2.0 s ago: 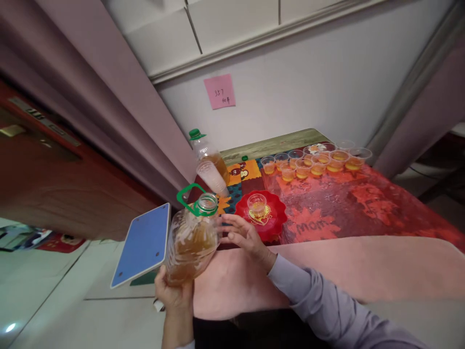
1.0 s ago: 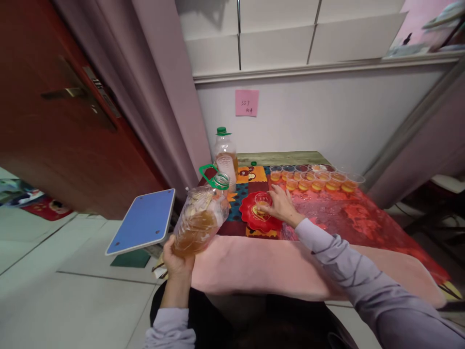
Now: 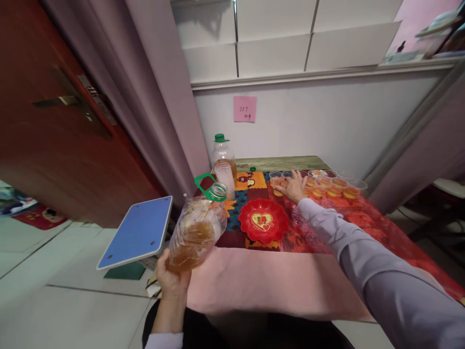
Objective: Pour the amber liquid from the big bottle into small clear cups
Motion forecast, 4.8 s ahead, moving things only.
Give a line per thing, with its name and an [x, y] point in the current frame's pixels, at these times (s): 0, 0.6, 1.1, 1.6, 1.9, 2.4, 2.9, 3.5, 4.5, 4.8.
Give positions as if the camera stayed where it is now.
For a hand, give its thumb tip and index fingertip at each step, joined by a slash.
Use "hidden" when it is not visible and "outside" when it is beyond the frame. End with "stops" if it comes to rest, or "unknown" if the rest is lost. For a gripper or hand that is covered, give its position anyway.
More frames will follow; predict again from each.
large open plastic bottle with green handle: [198, 231] [199, 230] [200, 231] [201, 231] [201, 230] [200, 230] [199, 231] [210, 231] stops
small clear plastic cup: hidden hidden [223, 169] [223, 169] [229, 155] [263, 211] stops
left hand: [167, 249]/[173, 243] [168, 249]/[173, 245] [168, 250]/[176, 244] [169, 250]/[175, 246] [169, 249]/[176, 243] [170, 249]/[174, 250] [169, 248]/[175, 244] [178, 245]/[182, 236] [177, 231]/[171, 225] [180, 228]/[172, 223]
right hand: [274, 187]/[283, 181] [257, 177]/[257, 170] [223, 175]/[220, 174] [226, 172]/[225, 172] [233, 159]/[232, 159] [266, 214]/[266, 216] [272, 205]/[267, 204] [240, 228]/[240, 210] [246, 224]/[244, 212] [247, 223]/[245, 211]

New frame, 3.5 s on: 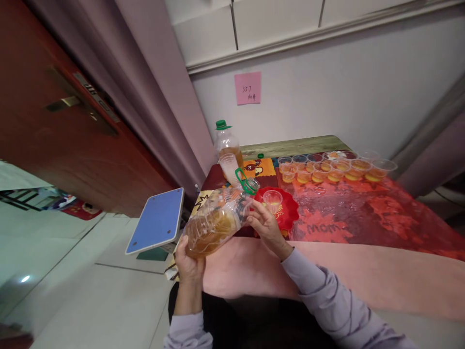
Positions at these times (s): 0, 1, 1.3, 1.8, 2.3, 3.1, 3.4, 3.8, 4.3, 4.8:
left hand: [187, 235]/[191, 226] [184, 223]/[179, 217] [186, 220]/[179, 215] [185, 216]/[178, 213] [187, 214]/[179, 212] stops
right hand: [246, 219]/[245, 200] [251, 215]/[250, 202] [253, 213]/[251, 201] [254, 211]/[251, 202] stops

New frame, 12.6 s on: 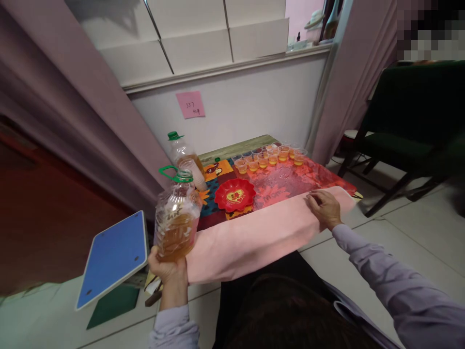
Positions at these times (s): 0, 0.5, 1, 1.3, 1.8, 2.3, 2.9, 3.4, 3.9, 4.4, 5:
large open plastic bottle with green handle: [177, 220] [177, 221] [170, 220] [169, 220] [176, 220] [181, 226] [183, 230] [183, 231] [180, 229] [179, 228] [185, 222]
small clear plastic cup: hidden hidden hidden hidden hidden hidden [187, 171] [187, 171] [218, 178] [230, 190] [231, 190]
left hand: [157, 247]/[162, 243] [157, 247]/[161, 245] [156, 246]/[158, 245] [156, 245]/[157, 247] [158, 246]/[161, 246] [154, 253]/[162, 247] [152, 256]/[161, 252] [152, 256]/[161, 250] [153, 253]/[160, 254] [153, 252]/[160, 252] [155, 245]/[159, 240]
right hand: [309, 197]/[308, 197] [307, 196]/[307, 197] [307, 196]/[305, 198] [305, 197]/[305, 198] [307, 198]/[307, 197] [294, 194]/[297, 191] [190, 171]/[186, 167] [188, 170]/[189, 173] [224, 175]/[225, 180] [237, 189]/[232, 187] [207, 205]/[206, 194]

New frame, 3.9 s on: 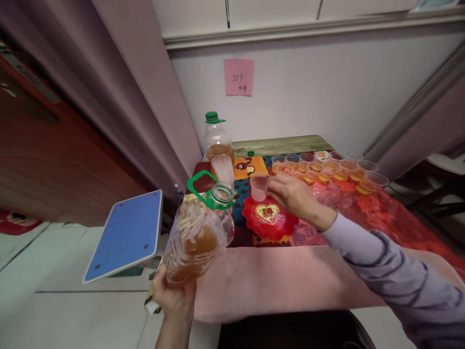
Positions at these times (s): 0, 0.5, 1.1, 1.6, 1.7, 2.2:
large open plastic bottle with green handle: [198, 236] [197, 235] [207, 240] [204, 238] [206, 235] [213, 229]
small clear plastic cup: [259, 187] [269, 205] stops
left hand: [163, 263]/[171, 264] [163, 263]/[171, 263] [167, 258]/[173, 248] [164, 250]/[160, 238] [166, 247]/[161, 236] [179, 236]/[169, 229]
right hand: [268, 187]/[267, 193] [279, 207]/[271, 201] [245, 236]/[241, 211] [248, 229]/[241, 210] [250, 227]/[242, 210] [255, 222]/[247, 206]

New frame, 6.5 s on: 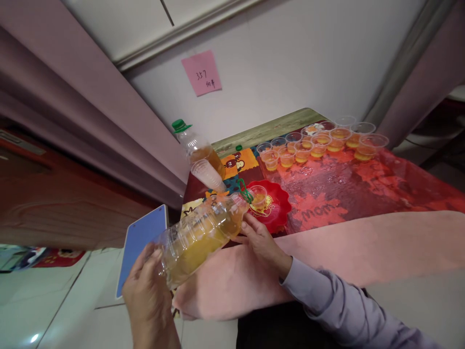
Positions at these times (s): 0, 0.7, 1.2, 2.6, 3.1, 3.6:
large open plastic bottle with green handle: [201, 238] [205, 232] [192, 239] hidden hidden [186, 242]
small clear plastic cup: [258, 199] [258, 199] [258, 199] [329, 154] [338, 153] [334, 155]
left hand: [163, 250]/[157, 244] [171, 251]/[173, 244] [164, 265]/[170, 265] unknown
right hand: [239, 221]/[233, 210] [239, 228]/[237, 210] [228, 257]/[220, 237] [313, 157]/[329, 145] [333, 149]/[349, 138] [318, 143]/[328, 130]

